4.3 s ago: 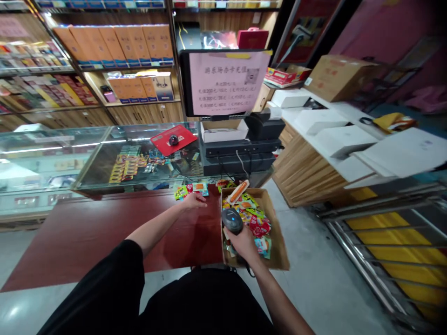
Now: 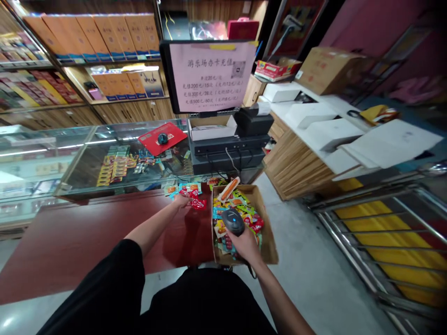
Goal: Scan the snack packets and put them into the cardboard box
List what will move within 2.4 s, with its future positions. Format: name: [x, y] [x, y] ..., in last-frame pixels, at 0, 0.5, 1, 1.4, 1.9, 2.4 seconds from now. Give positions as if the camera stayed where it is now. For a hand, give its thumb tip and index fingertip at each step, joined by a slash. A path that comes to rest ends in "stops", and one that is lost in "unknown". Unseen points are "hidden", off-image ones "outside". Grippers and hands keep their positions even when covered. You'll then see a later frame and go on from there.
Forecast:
dark gray barcode scanner: [233, 221] [280, 241] [288, 243] [257, 230] [209, 214] [202, 211]
red snack packets: hidden [243, 205] [249, 215] stops
right hand: [228, 228]/[231, 225] [275, 249]/[275, 241] [284, 252]/[282, 243] [252, 238]/[254, 231] [204, 219]/[209, 215] [197, 216]/[202, 214]

